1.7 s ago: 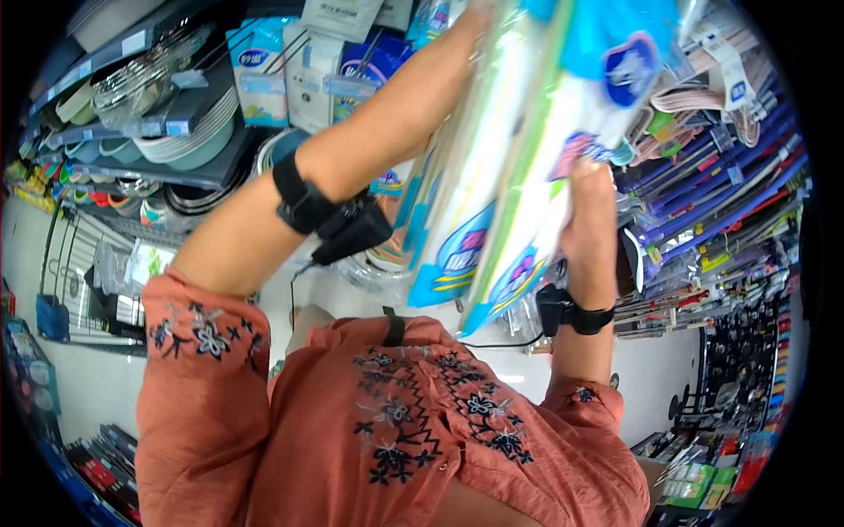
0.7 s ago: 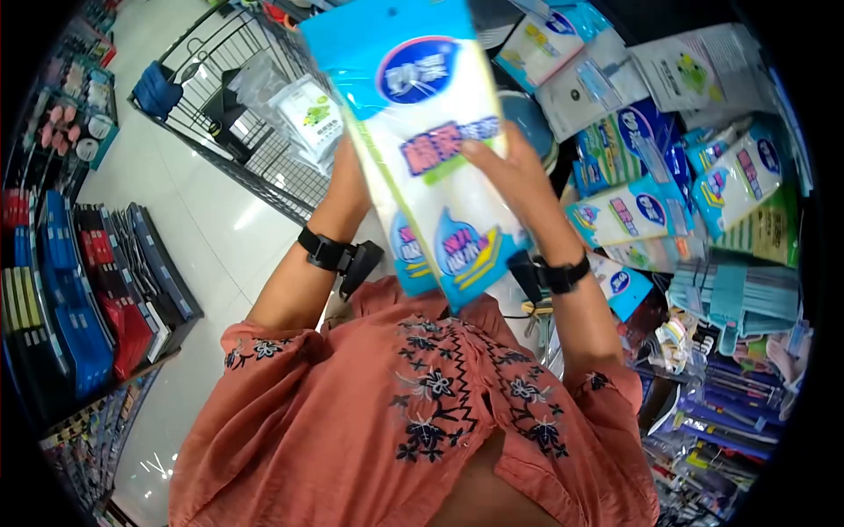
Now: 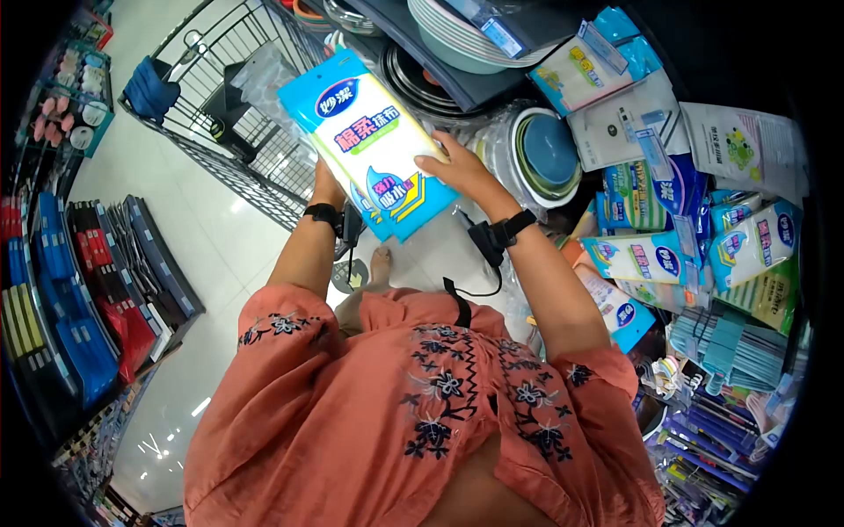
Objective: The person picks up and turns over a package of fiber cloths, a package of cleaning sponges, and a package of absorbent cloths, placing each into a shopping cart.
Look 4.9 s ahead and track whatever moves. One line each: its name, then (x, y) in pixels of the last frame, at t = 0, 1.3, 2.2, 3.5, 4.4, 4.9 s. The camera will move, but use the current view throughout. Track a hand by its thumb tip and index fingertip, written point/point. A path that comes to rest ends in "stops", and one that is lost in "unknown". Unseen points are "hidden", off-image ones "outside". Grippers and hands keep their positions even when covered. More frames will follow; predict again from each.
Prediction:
price tag in a clear holder: (690, 250) (690, 250) (690, 250) (684, 261) (687, 273) (688, 272)
left hand: (328, 138)/(348, 132) (306, 155)/(334, 154) (320, 147)/(320, 146) (607, 299)/(596, 296) (603, 291)/(591, 291) (596, 284)/(583, 285)
right hand: (417, 161)/(433, 137) (417, 178)/(424, 154) (451, 207)/(462, 182) (689, 302)/(687, 286) (690, 301)/(684, 293) (687, 295)/(682, 286)

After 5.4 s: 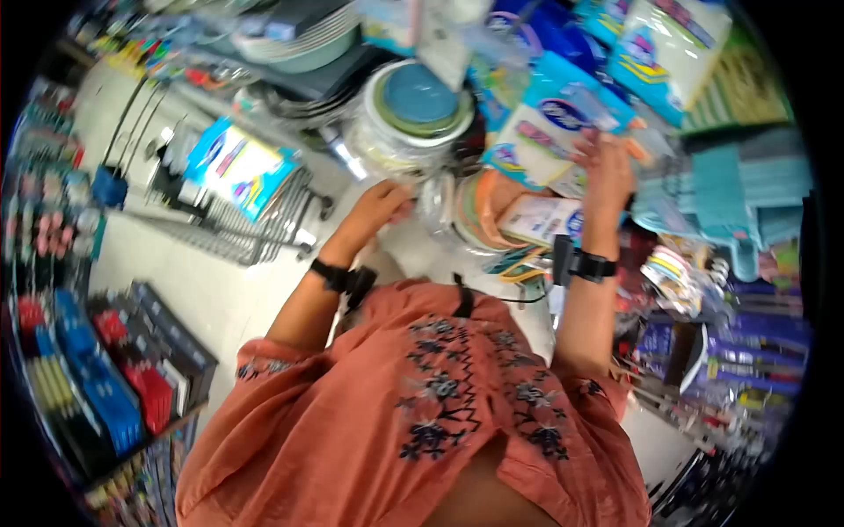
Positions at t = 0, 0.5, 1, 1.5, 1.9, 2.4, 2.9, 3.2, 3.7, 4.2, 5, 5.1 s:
small blue and white cloth pack: (551, 125) (555, 131) (552, 139) (558, 142) (558, 138) (551, 128) stops
large blue and white absorbent cloth pack: (669, 50) (669, 50) (669, 50) (669, 50) (669, 50) (669, 50) (669, 50) (669, 50) (683, 31) (669, 28) stops
left hand: (408, 190)/(408, 201) (497, 145)/(485, 127) (527, 138)/(510, 134) (535, 163)/(526, 150) (540, 170)/(532, 154) (516, 128)/(507, 113) (539, 168)/(533, 150) outside outside (658, 4)/outside (665, 1)/outside outside
right hand: (607, 137)/(597, 131) (586, 171)/(587, 163) (568, 173)/(577, 165) (562, 179)/(565, 172) (555, 182)/(558, 176) (542, 186)/(541, 179) (529, 181)/(522, 175) (548, 169)/(536, 155) (578, 208)/(565, 191) (582, 220)/(571, 205) (564, 220)/(554, 209) (564, 221)/(553, 211)

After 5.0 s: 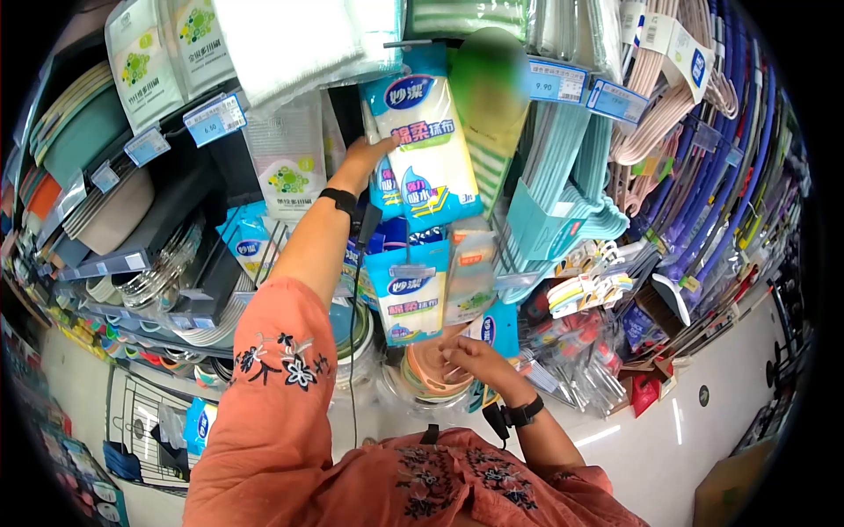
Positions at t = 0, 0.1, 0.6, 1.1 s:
left hand: (399, 138)/(394, 137) (398, 137)/(392, 135) (392, 127)/(385, 130) (393, 119)/(397, 129)

